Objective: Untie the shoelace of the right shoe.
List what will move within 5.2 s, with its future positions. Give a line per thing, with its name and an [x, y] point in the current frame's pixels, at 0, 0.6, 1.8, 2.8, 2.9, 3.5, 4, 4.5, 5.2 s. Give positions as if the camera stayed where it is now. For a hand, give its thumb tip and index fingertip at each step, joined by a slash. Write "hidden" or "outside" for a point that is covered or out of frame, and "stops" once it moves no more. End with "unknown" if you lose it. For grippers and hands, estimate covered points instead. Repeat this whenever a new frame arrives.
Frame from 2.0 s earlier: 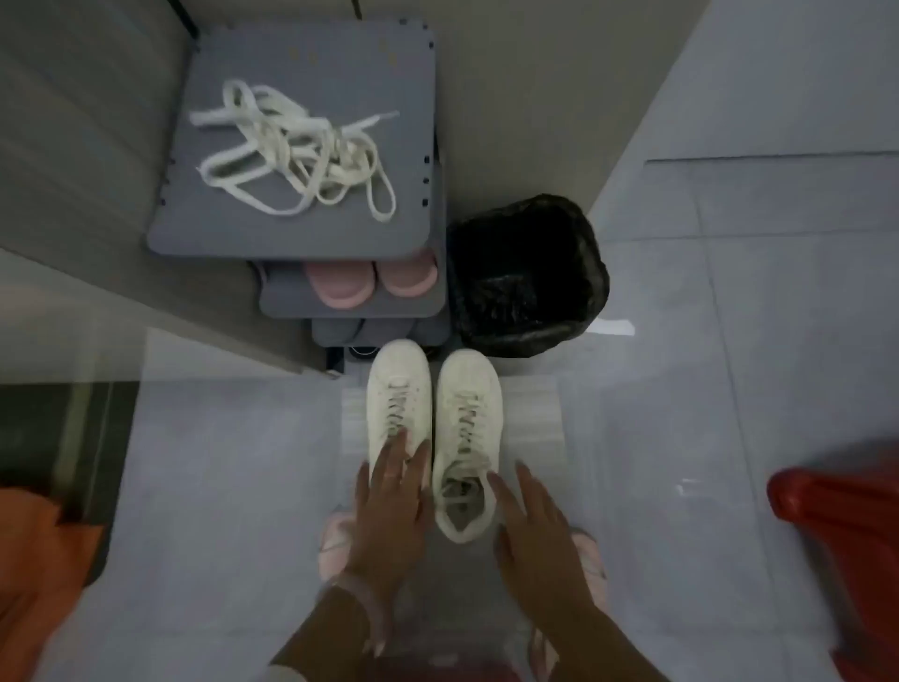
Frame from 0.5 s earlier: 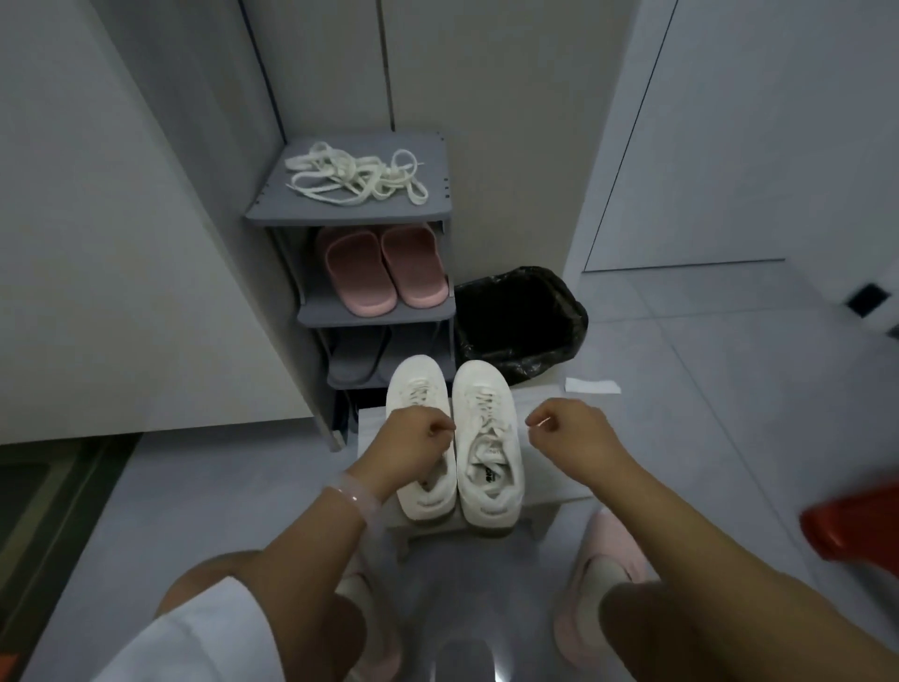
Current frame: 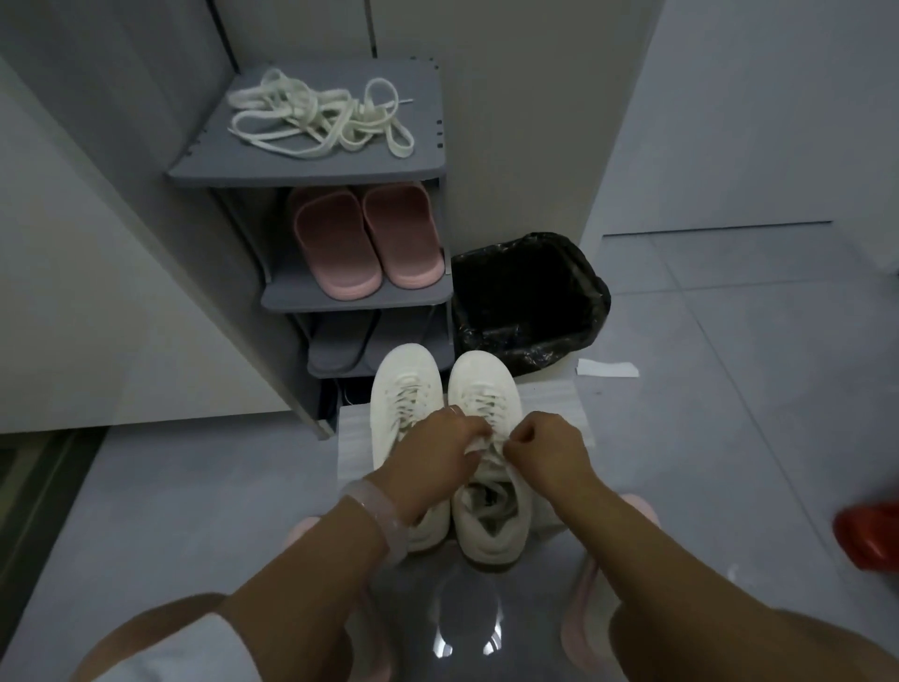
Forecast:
white shoelace: [492, 436] [531, 381] [489, 427] [499, 418] [497, 425] [526, 400] [489, 420] [486, 421] [479, 421]
left hand: [481, 439]/[494, 416] [487, 404]/[488, 410] [461, 452]/[451, 454] [466, 451]/[461, 446] [466, 449]/[463, 450] [470, 446]/[464, 445] [474, 416]/[472, 423] [477, 434]/[471, 446] [450, 407]/[460, 415]
right hand: [506, 437]/[513, 447] [608, 331]/[591, 326] [501, 425]/[519, 444] [521, 404]/[524, 425] [505, 426]/[527, 446] [604, 349]/[589, 344] [496, 479]/[514, 409] [496, 451]/[507, 400] [491, 461]/[490, 403]

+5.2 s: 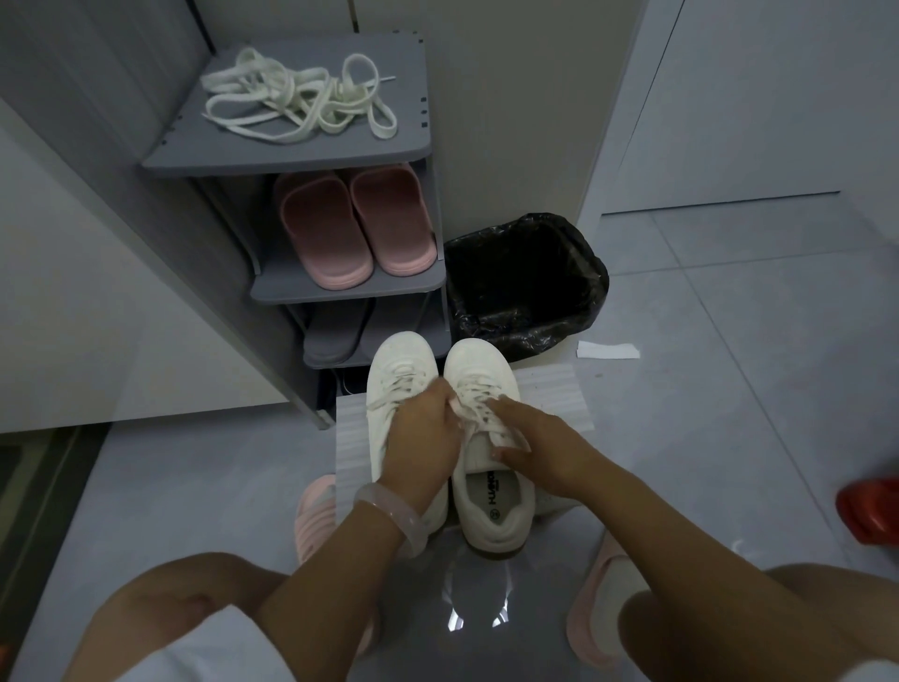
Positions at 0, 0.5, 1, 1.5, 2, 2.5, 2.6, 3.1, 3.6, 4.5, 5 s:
white shoelace: [475, 408] [473, 401] [480, 402] [463, 389] [475, 393] [480, 399] [479, 398] [480, 400] [486, 400] [489, 404] [494, 405]
left hand: [444, 395]/[454, 403] [461, 404]/[462, 423] [472, 420]/[465, 431] [394, 350]/[380, 328] [466, 440]/[463, 437] [464, 440]/[460, 435] [463, 441]/[460, 436] [469, 442]/[464, 438] stops
right hand: [487, 447]/[486, 390] [488, 449]/[489, 388] [487, 449]/[492, 379] [501, 420]/[496, 400] [497, 409]/[499, 414] [499, 411]/[508, 421] [500, 410]/[503, 418] [510, 405]/[508, 400] [511, 403]/[524, 420] [505, 410]/[523, 427] [509, 416]/[525, 431]

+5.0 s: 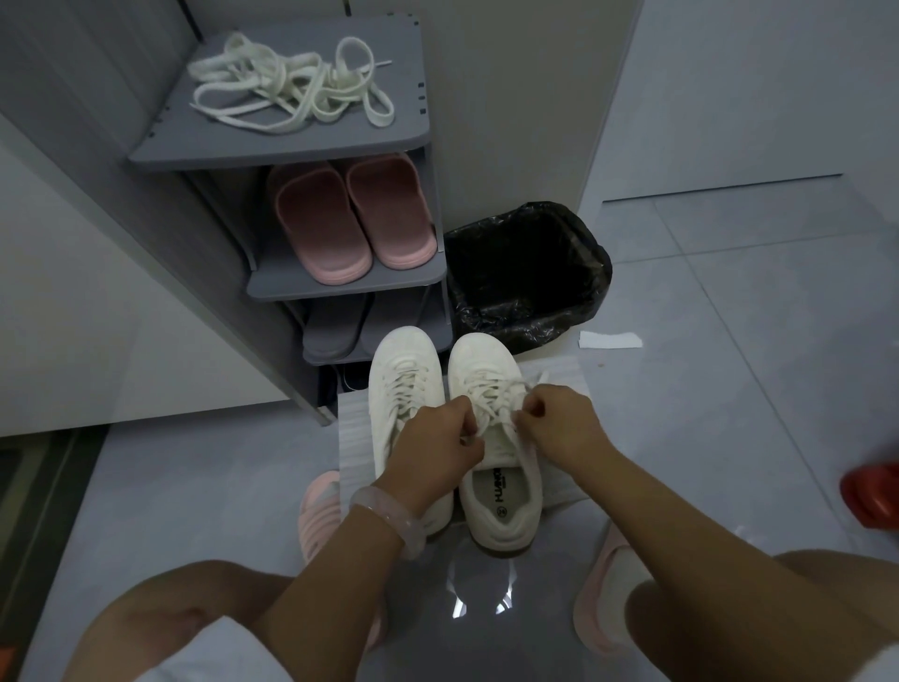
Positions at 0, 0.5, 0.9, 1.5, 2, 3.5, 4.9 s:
white shoelace: [499, 399] [509, 399] [500, 399] [490, 397] [485, 395] [482, 370] [482, 392]
left hand: [476, 436]/[470, 432] [480, 407]/[473, 411] [475, 391]/[470, 389] [462, 381]/[465, 384] [442, 370]/[446, 378] [459, 378]/[451, 380] [468, 419]/[462, 442]
right hand: [514, 410]/[531, 425] [530, 387]/[540, 373] [487, 449]/[485, 374] [489, 435]/[503, 376] [487, 440]/[492, 377] [484, 436]/[494, 376] [505, 401]/[501, 401]

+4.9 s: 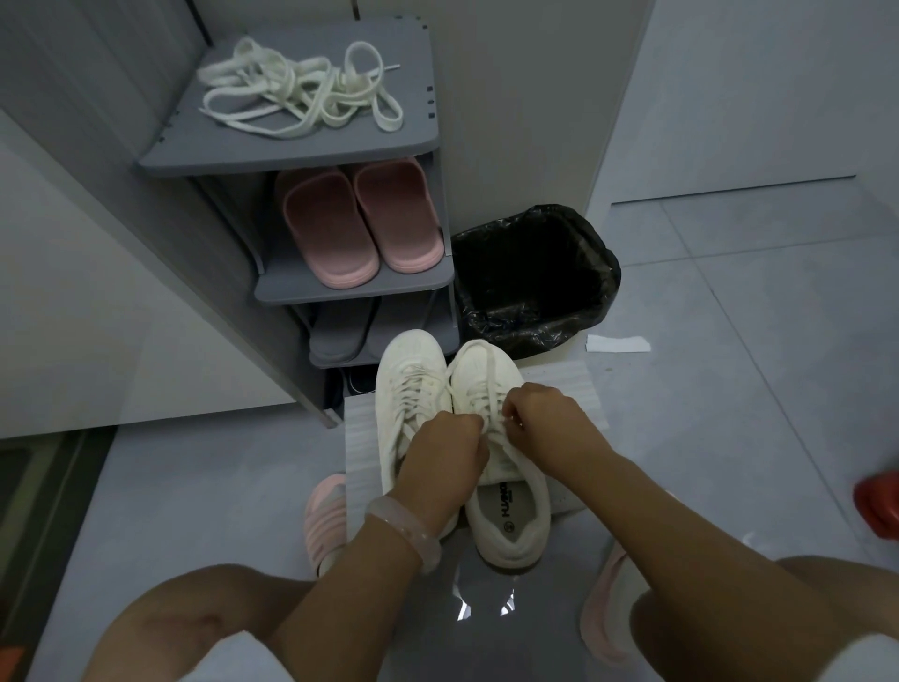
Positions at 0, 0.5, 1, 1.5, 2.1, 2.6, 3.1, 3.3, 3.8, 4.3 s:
white shoelace: [490, 398] [499, 399] [503, 403] [518, 407] [523, 399] [509, 405] [508, 408] [508, 406] [525, 418] [514, 415]
left hand: [476, 425]/[469, 448] [477, 428]/[469, 454] [483, 432]/[474, 450] [496, 447]/[506, 411] [473, 478]/[499, 416] [476, 478]/[502, 418] [477, 479]/[504, 419] [478, 479]/[503, 419] [485, 427]/[487, 396] [488, 403]/[488, 401]
right hand: [513, 407]/[509, 407] [525, 402]/[523, 403] [528, 384]/[529, 389] [555, 364]/[553, 368] [557, 359]/[547, 366] [542, 392]/[537, 400] [527, 417]/[523, 400] [529, 414]/[524, 397] [567, 387]/[571, 360] [504, 470]/[506, 383]

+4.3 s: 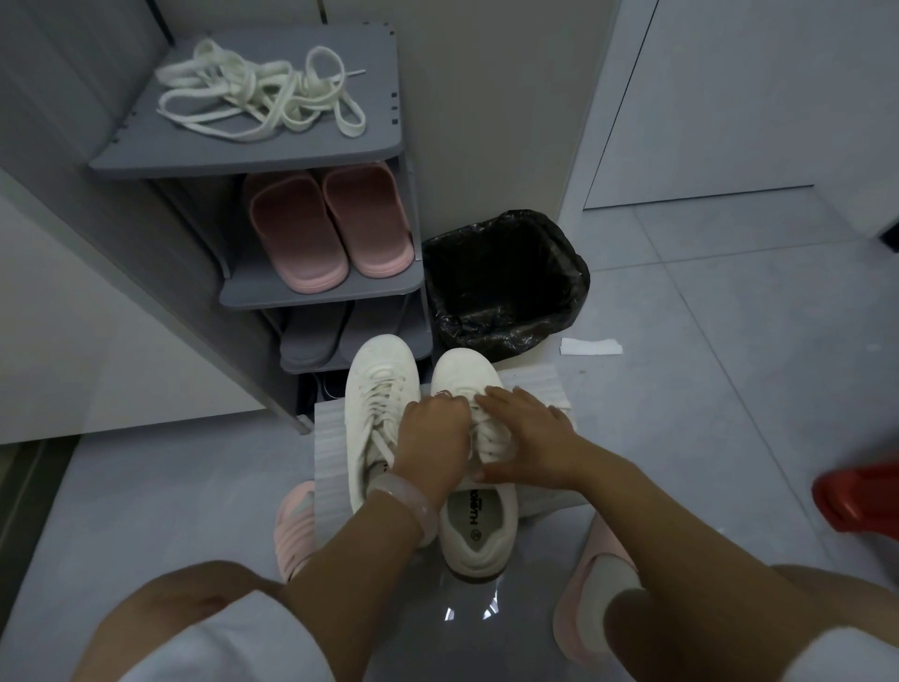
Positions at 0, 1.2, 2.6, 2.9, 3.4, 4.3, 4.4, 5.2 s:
white shoelace: [482, 419] [454, 402] [442, 413] [443, 413] [455, 407] [466, 410] [471, 409] [475, 416]
left hand: [455, 408]/[457, 406] [398, 358]/[395, 354] [363, 349]/[371, 347] [361, 373]/[354, 335] [438, 472]/[475, 419] [453, 459]/[474, 421] [454, 458]/[476, 423] [460, 471]/[471, 420]
right hand: [471, 475]/[474, 387] [464, 474]/[486, 373] [463, 479]/[473, 389] [479, 420]/[480, 398] [486, 412]/[477, 402] [497, 409]/[507, 409] [514, 380]/[517, 378] [496, 417]/[505, 428]

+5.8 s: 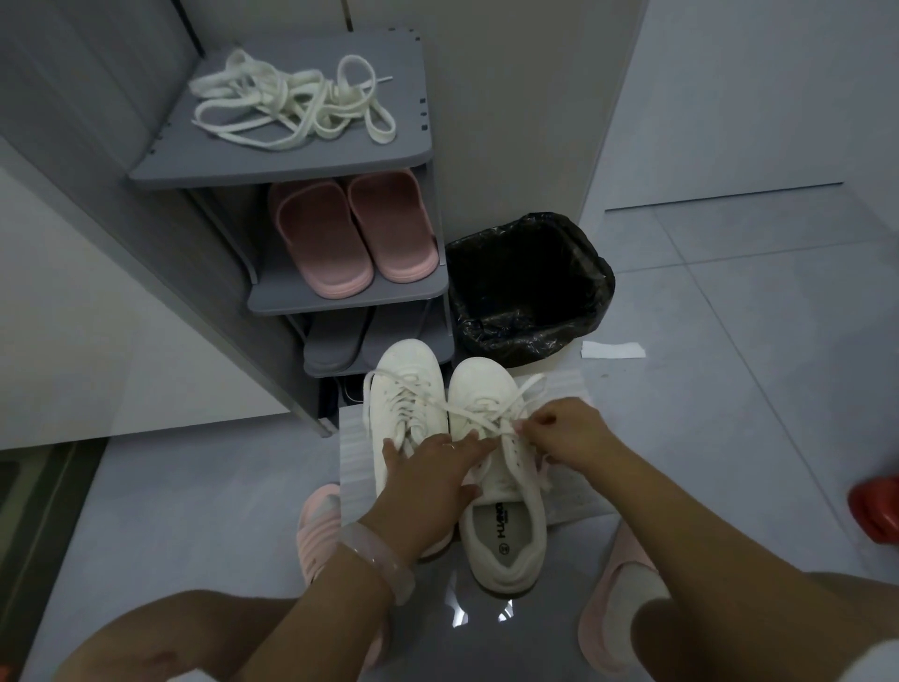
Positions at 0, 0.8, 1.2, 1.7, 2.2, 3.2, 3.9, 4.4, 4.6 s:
white shoelace: [497, 416] [491, 418] [506, 415] [539, 396] [498, 413] [485, 420] [487, 423] [487, 406] [488, 407]
left hand: [477, 477]/[497, 423] [479, 475]/[498, 422] [479, 478]/[498, 423] [485, 469]/[497, 423] [473, 442]/[469, 432] [459, 422]/[465, 419] [465, 413]/[455, 417] [471, 417]/[466, 411] [471, 409]/[468, 411]
right hand: [518, 419]/[533, 438] [514, 411]/[524, 429] [514, 396]/[528, 411] [587, 301]/[581, 308] [491, 462]/[493, 385] [486, 476]/[502, 370] stops

